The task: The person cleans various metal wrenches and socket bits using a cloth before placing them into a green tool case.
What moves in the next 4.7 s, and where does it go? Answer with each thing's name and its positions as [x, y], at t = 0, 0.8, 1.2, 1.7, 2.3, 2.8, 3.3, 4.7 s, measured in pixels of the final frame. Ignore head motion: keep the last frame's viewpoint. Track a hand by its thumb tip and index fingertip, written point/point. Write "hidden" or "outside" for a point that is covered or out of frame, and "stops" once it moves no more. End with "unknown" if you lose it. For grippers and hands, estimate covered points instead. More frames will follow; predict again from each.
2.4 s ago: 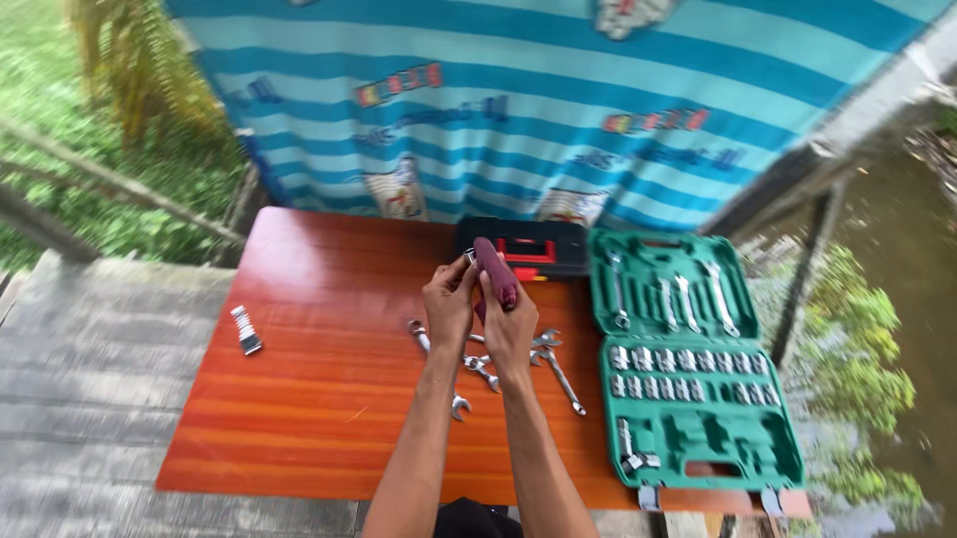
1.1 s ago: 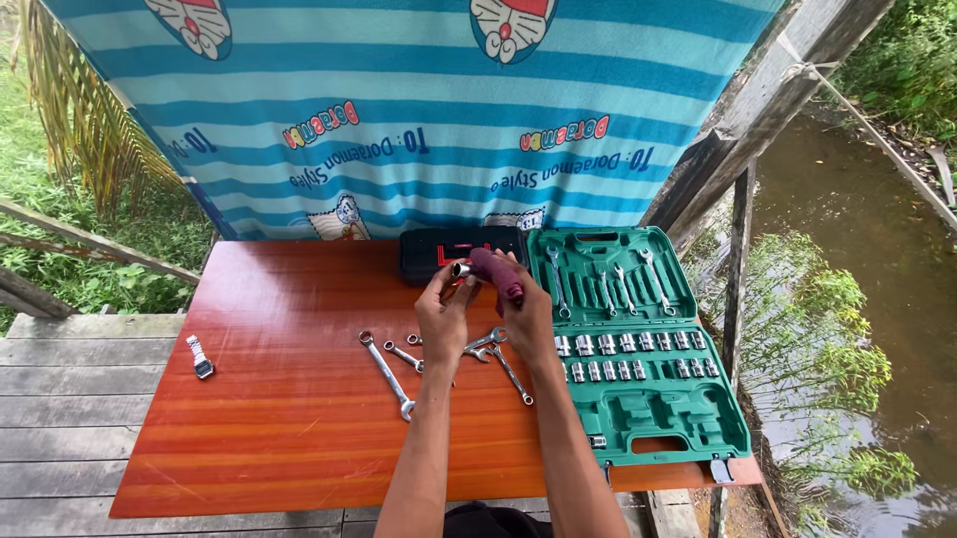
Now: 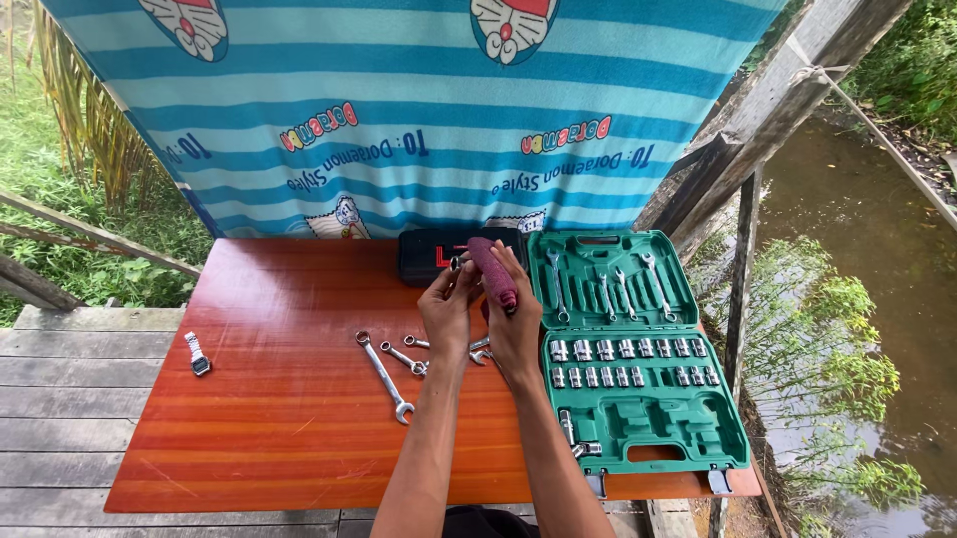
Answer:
long chrome socket: [458, 263] [460, 258] [471, 270] [470, 271] [468, 271] [471, 274] [476, 274] [458, 272]
left hand: [468, 266]/[473, 255] [469, 273]/[470, 261] [473, 270]/[467, 254] [471, 270]/[478, 260] [454, 266]/[465, 274] [457, 264]/[462, 279] [483, 283]/[485, 266] [466, 273]/[466, 262]
right hand: [484, 281]/[493, 249] [491, 281]/[495, 253] [496, 277]/[506, 250] [483, 299]/[481, 252] [504, 295]/[486, 253] [488, 280]/[499, 251] [496, 276]/[507, 251] [486, 287]/[494, 252]

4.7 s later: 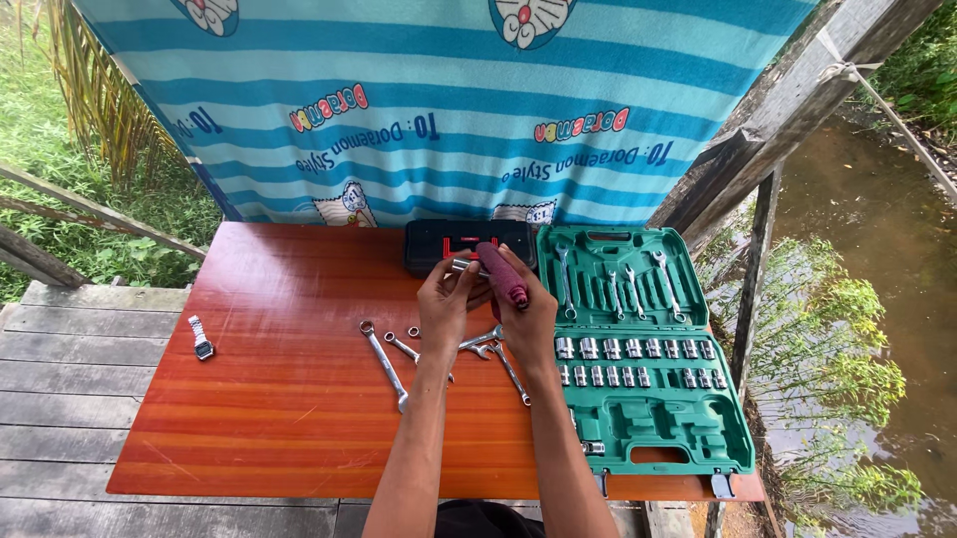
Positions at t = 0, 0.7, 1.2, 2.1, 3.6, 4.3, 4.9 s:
maroon cloth: [502, 275] [481, 280] [494, 282] [513, 278] [497, 273] [501, 276] [513, 283]
long chrome socket: [465, 266] [453, 277] [456, 273] [483, 278] hidden [463, 270] [466, 263]
left hand: [473, 267]/[474, 256] [470, 282]/[471, 265] [468, 281]/[468, 273] [465, 271]/[487, 275] [495, 292]/[492, 272] [474, 282]/[464, 264] [469, 273]/[470, 254]
right hand: [493, 282]/[503, 247] [482, 297]/[469, 258] [502, 297]/[482, 260] [510, 293]/[518, 257] [492, 290]/[494, 249] [499, 293]/[494, 254] [507, 282]/[509, 257]

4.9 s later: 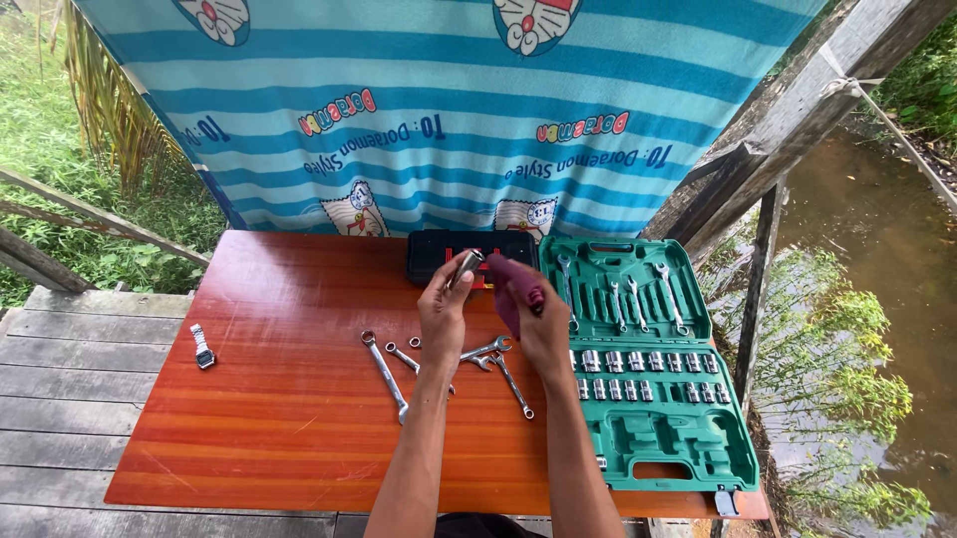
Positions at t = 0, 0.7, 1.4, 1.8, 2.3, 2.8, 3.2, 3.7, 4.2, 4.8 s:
maroon cloth: [514, 285] [492, 284] [517, 281] [502, 282] [500, 282] [510, 278] [503, 282] [514, 287] [514, 280] [470, 293]
long chrome socket: [467, 266] [454, 272] [470, 279] [480, 280] [473, 274] [489, 273] [469, 271] [468, 269] [481, 279] hidden
left hand: [470, 276]/[471, 257] [461, 275]/[465, 258] [477, 281]/[472, 269] [477, 282]/[477, 272] [470, 279]/[470, 270] [498, 289]/[492, 269] [484, 284]/[473, 263] [462, 275]/[456, 263] [497, 287]/[490, 267] [475, 291]/[474, 282]
right hand: [508, 285]/[510, 260] [491, 279]/[497, 256] [510, 280]/[515, 260] [500, 294]/[501, 260] [502, 292]/[503, 261] [503, 287]/[509, 256] [506, 300]/[502, 260] [514, 285]/[520, 268] [506, 273]/[511, 262] [476, 307]/[462, 273]

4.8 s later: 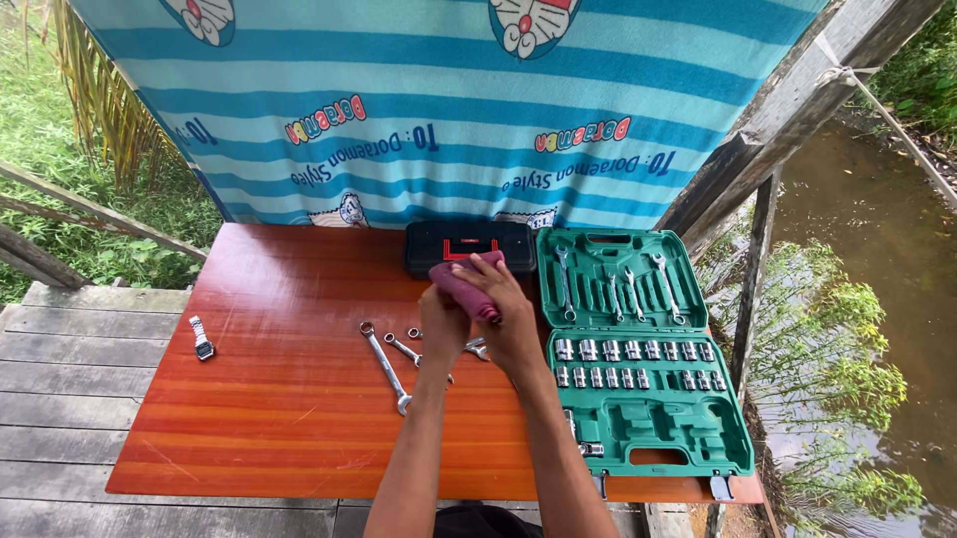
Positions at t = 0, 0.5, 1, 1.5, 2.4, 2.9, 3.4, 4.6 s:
maroon cloth: [465, 288] [482, 288] [511, 287] [522, 289] [500, 284] [461, 284] [363, 293] [238, 365]
long chrome socket: hidden hidden [472, 278] [487, 273] [463, 277] [438, 283] [325, 297] [246, 347]
left hand: [471, 287]/[470, 278] [474, 291]/[475, 273] [476, 280]/[475, 265] [466, 274]/[479, 257] [481, 290]/[472, 275] [454, 291]/[452, 274] [322, 298]/[326, 290] [233, 347]/[249, 335]
right hand: [471, 303]/[457, 268] [488, 302]/[474, 270] [497, 289]/[509, 258] [510, 284]/[518, 260] [494, 290]/[497, 263] [472, 298]/[461, 264] [382, 305]/[360, 273] [254, 365]/[249, 329]

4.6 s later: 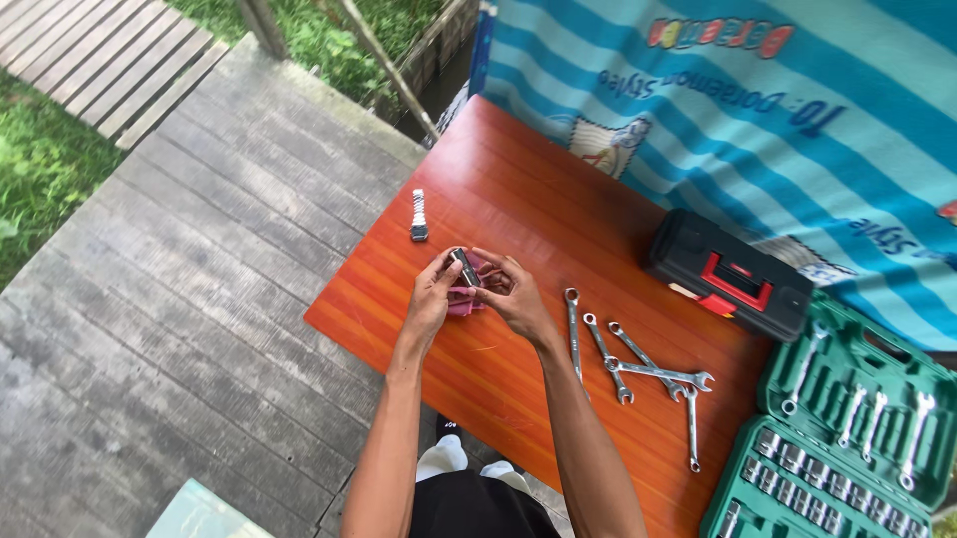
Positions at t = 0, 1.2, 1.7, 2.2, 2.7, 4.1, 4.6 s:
long chrome socket: [465, 269] [869, 461] outside outside outside outside [842, 537]
left hand: [455, 264]/[467, 254] [842, 422]/[834, 415] [875, 535]/[866, 524] [825, 511]/[819, 505] [838, 517]/[830, 512] [801, 446]/[803, 439] [822, 516]/[818, 502]
right hand: [470, 294]/[475, 251] [817, 453]/[833, 442] outside outside outside [833, 524]/[843, 521] outside

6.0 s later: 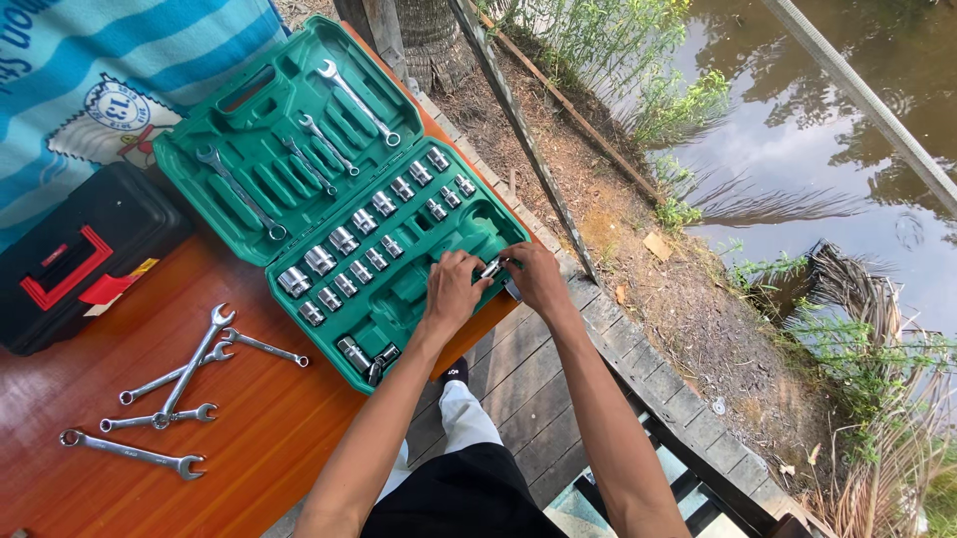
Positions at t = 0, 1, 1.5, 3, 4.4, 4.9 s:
long chrome socket: [492, 267] [509, 260] [539, 297] stops
long silver combination wrench: [191, 368] [191, 368] [191, 368] [13, 466] outside outside
left hand: [490, 281]/[481, 268] [500, 277]/[492, 270] [388, 269]/[380, 257] [78, 468]/[63, 469] outside [24, 381]/[38, 358]
right hand: [506, 265]/[501, 253] [525, 255]/[522, 240] [444, 235]/[436, 225] [66, 460]/[36, 456] outside/[12, 374] [14, 396]/outside

